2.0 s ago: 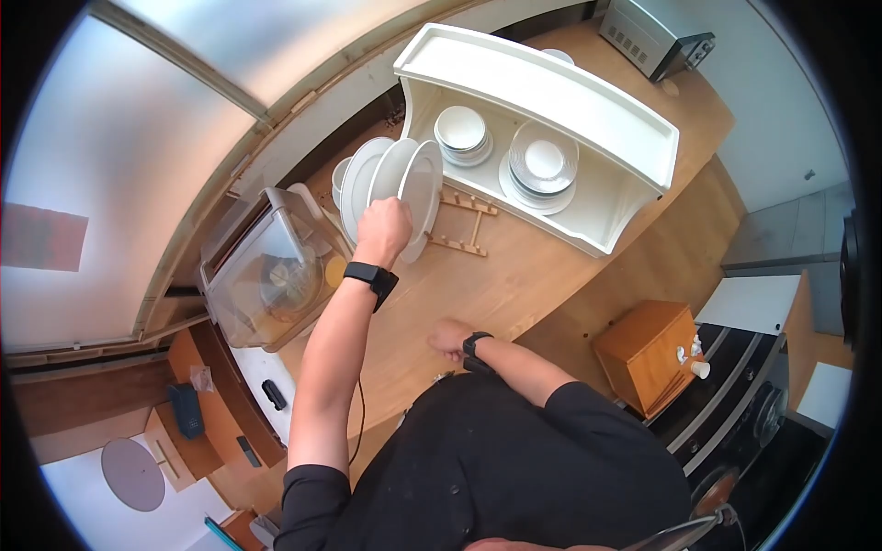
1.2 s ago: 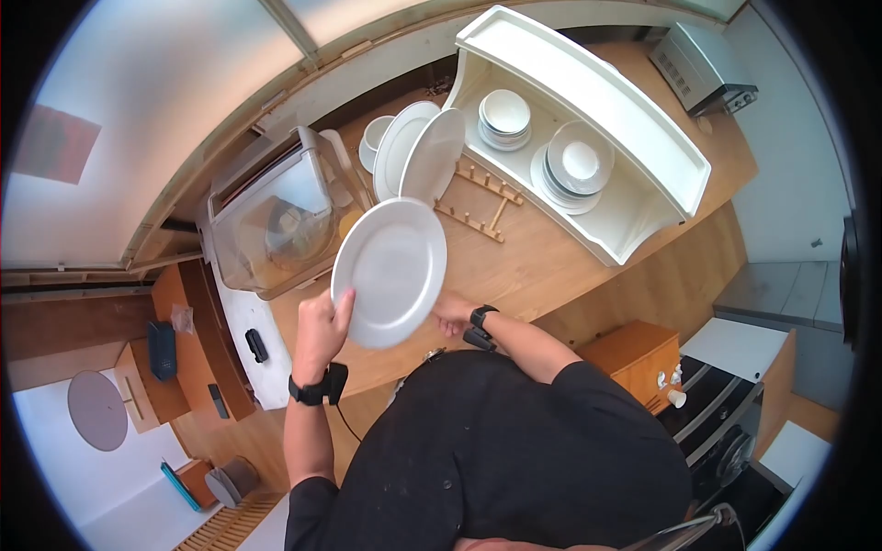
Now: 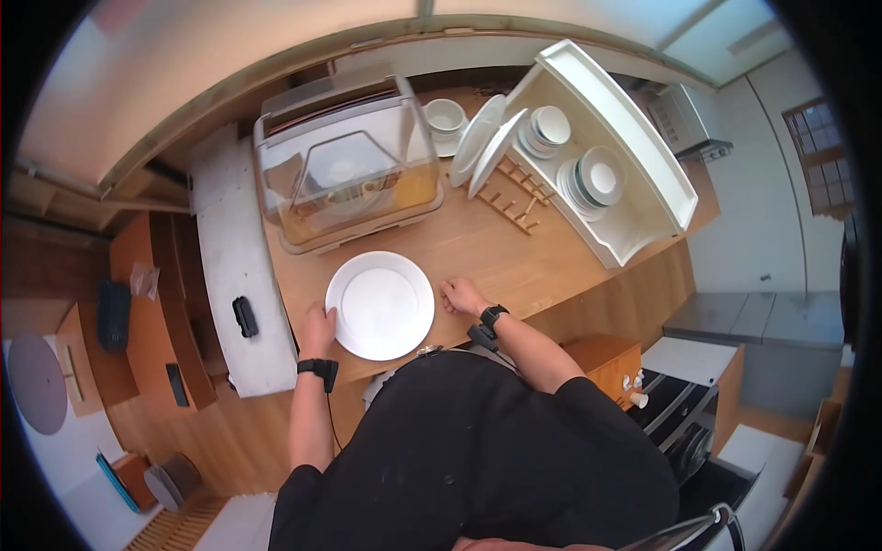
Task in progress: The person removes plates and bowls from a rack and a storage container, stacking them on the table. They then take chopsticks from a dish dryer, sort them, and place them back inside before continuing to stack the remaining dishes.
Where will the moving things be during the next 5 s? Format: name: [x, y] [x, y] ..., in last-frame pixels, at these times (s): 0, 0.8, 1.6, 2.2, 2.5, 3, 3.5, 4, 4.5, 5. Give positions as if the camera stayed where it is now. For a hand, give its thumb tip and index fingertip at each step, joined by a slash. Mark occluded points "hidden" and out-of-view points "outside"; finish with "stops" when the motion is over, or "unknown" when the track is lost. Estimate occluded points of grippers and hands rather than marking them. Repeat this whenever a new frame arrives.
white rimmed dinner plate: [379, 306] [399, 311] [399, 311] hidden hidden hidden hidden hidden hidden hidden
large smooth white plate: [498, 152] [496, 151] [472, 195] [378, 306] [379, 305] [379, 304] [400, 302] [400, 302] [400, 302] hidden
large white plate with thin rim line: [477, 139] [477, 139] [477, 139] [477, 139] [477, 139] [477, 139] [477, 139] [483, 138] [492, 136] [384, 307]
left hand: [335, 308]/[327, 307] [511, 141]/[495, 139] [455, 205]/[445, 197] [338, 320]/[337, 316] [333, 315]/[329, 324] [333, 312]/[327, 324] [499, 159]/[486, 145] [487, 119]/[475, 116] [475, 142]/[464, 156] [340, 330]/[344, 325]
right hand: [444, 283]/[444, 296] [482, 289]/[480, 301] [480, 282]/[476, 296] [422, 286]/[426, 296] [421, 285]/[430, 290] [427, 287]/[438, 294] [484, 283]/[488, 299] [496, 284]/[497, 297] [491, 282]/[493, 297] [430, 280]/[434, 289]

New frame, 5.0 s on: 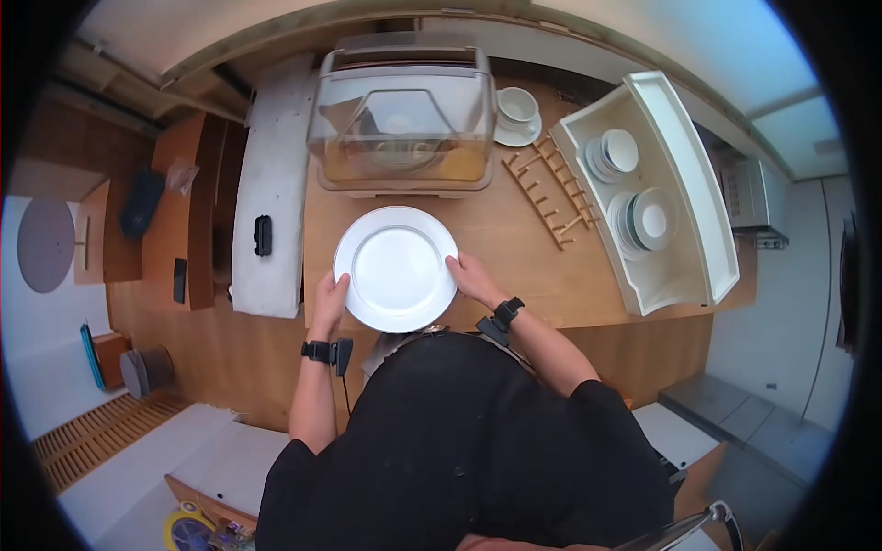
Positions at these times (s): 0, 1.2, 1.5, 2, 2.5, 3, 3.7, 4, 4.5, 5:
large white plate with thin rim line: [397, 269] [395, 264] [408, 259] [415, 258] stops
small clear glass plate: [653, 220] [653, 220] [653, 220] [653, 220] [654, 221] [653, 220] [538, 255] [426, 260] [411, 257] [410, 261]
left hand: [346, 275]/[351, 272] [355, 263]/[345, 258] [371, 251]/[356, 252] [369, 263]/[364, 261] [376, 278]/[372, 274] [385, 280]/[379, 276] [384, 274]/[382, 277] stops
right hand: [449, 258]/[450, 268] [431, 262]/[450, 266] [455, 260]/[466, 263] [595, 258]/[586, 267] [653, 239]/[640, 241] [652, 237]/[643, 240] [557, 272]/[550, 274] [449, 269]/[448, 280] [428, 270]/[434, 289] [590, 245]/[577, 254]

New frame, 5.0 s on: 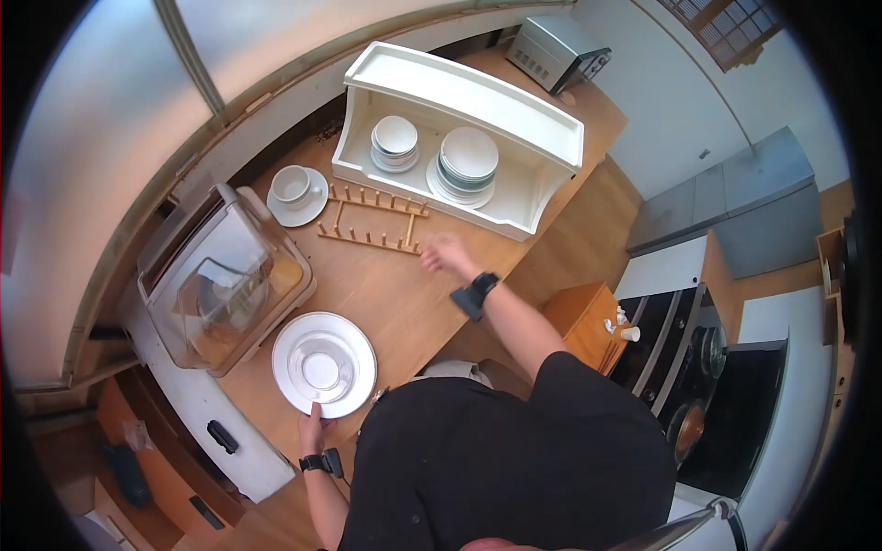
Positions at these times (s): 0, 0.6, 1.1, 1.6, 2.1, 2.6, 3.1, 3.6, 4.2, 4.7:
small clear glass plate: [321, 369] [320, 367] [318, 371] [317, 368] [301, 380] [286, 392] [314, 370] stops
shallow white bowl: [470, 153] [466, 155] [467, 157] [436, 234] [319, 367] [332, 336] [321, 366] stops
left hand: [314, 401]/[320, 400] [313, 390]/[311, 401] [309, 388]/[310, 401] [305, 391]/[308, 392] [303, 391]/[310, 390] [275, 419]/[278, 417] [296, 395]/[298, 393] [293, 390]/[294, 394] [295, 385]/[298, 393] [299, 387]/[302, 396]
right hand: [427, 236]/[425, 251] [486, 160]/[496, 174] [497, 158]/[496, 165] [459, 224]/[460, 229] [333, 352]/[342, 354] [348, 327]/[352, 331] [335, 351]/[340, 360] [434, 228]/[429, 236] [482, 168]/[485, 181] [495, 166]/[491, 169]

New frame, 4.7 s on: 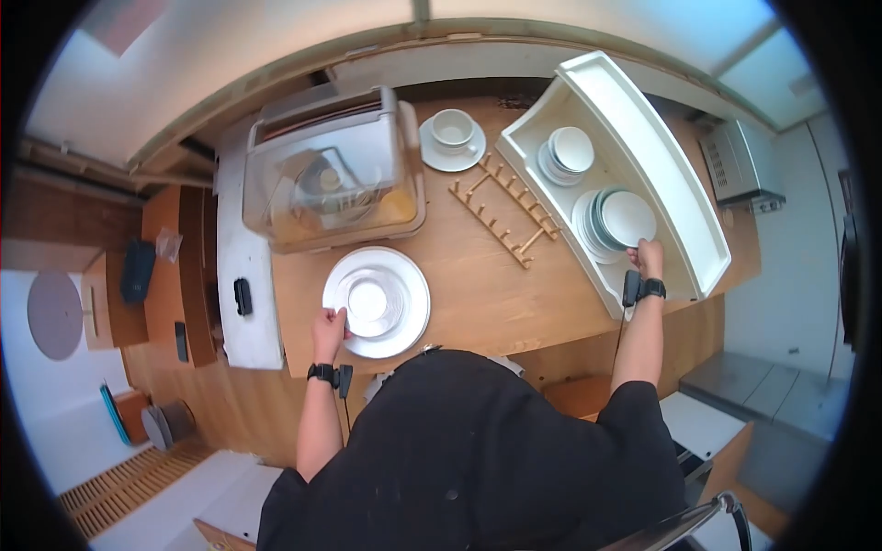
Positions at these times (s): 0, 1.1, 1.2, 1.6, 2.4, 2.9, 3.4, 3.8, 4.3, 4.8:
small clear glass plate: [368, 300] [328, 314] [339, 308] [367, 303] [369, 301] [370, 301] [371, 300] [368, 300] hidden hidden
shallow white bowl: [628, 219] [382, 297] [380, 298] [376, 302] [376, 302] [376, 302] [376, 302] [376, 302] hidden hidden
mint green bowl: hidden [609, 218] [609, 218] [609, 218] [620, 213] [620, 217] [622, 223] [409, 293] [360, 306] [364, 303]
left hand: [343, 309]/[341, 317] [303, 323]/[308, 324] [314, 317]/[318, 319] [341, 310]/[341, 313] [342, 324]/[344, 326] [347, 318]/[346, 323] [347, 317]/[347, 323] [336, 309]/[345, 312] [334, 312]/[339, 307] [338, 315]/[346, 314]
right hand: [641, 240]/[635, 240] [393, 302]/[401, 309] [391, 303]/[400, 311] [453, 315]/[455, 325] [626, 226]/[618, 238] [629, 241]/[625, 242] [637, 247]/[634, 247] [441, 297]/[445, 297] [387, 307]/[394, 308] [576, 264]/[569, 277]

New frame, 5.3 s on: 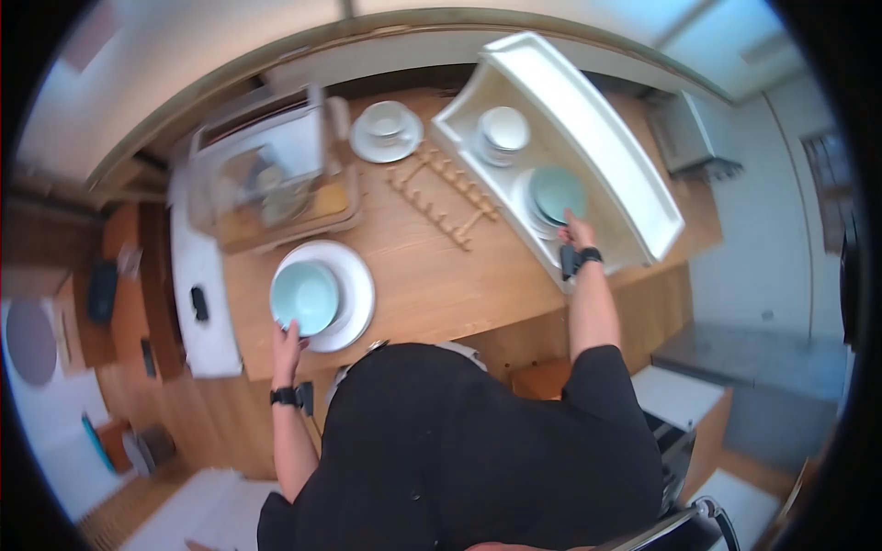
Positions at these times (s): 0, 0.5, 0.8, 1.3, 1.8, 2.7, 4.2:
mint green bowl: [305, 298] [301, 298] [292, 299] [277, 303] hidden hidden hidden
mint green bowl: [558, 194] [553, 199] [446, 243] [304, 302] stops
pale blue-white bowl: hidden hidden [553, 196] [553, 196] [553, 196] [553, 196] [498, 243]
left hand: [293, 321]/[292, 315] [292, 315]/[290, 313] [282, 305]/[285, 303] [275, 306]/[281, 297] [285, 308]/[282, 295] [296, 316]/[285, 308] [283, 313]/[277, 306]
right hand: [566, 207]/[563, 223] [568, 218]/[562, 221] [472, 255]/[469, 260] [325, 300]/[333, 310] [362, 293]/[374, 310] [411, 420]/[406, 416] [526, 262]/[521, 261]

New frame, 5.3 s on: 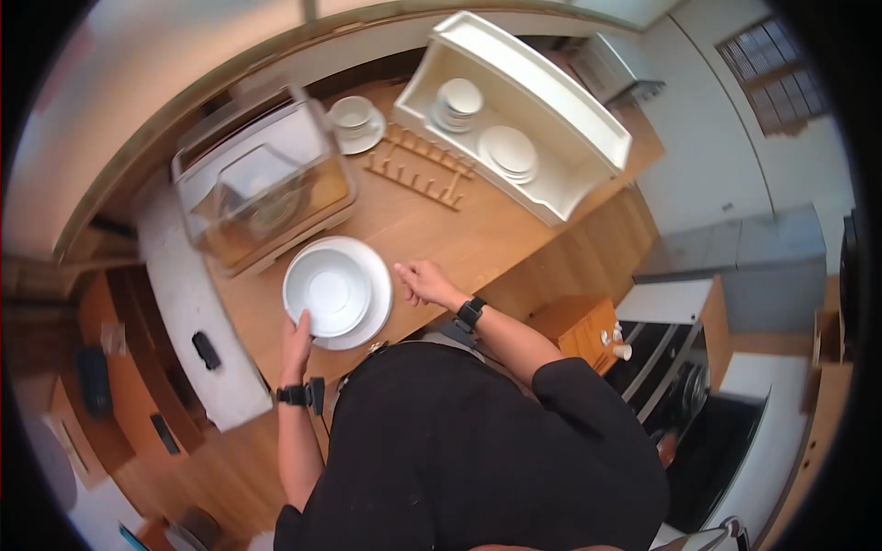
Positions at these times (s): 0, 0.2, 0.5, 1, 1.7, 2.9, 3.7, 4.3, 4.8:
pale blue-white bowl: [327, 292] [323, 296] [317, 300] [313, 303] [325, 296] [319, 297] [311, 305] [323, 300] [323, 296]
small white plate: [510, 149] [510, 149] [516, 145] [506, 146] [472, 193] [329, 292] [321, 298] [327, 290] [326, 288]
left hand: [304, 310]/[303, 300] [298, 311]/[301, 306] [301, 311]/[299, 307] [301, 311]/[298, 309] [300, 306]/[301, 304] [298, 305]/[297, 296] [299, 301]/[294, 300] [298, 301]/[290, 301] [301, 305]/[285, 304]
right hand: [398, 265]/[407, 282] [475, 210]/[472, 230] [525, 161]/[525, 177] [518, 163]/[516, 170] [499, 203]/[493, 204] [440, 206]/[446, 224] [521, 165]/[529, 176] [519, 168]/[527, 180] [524, 174]/[526, 179]

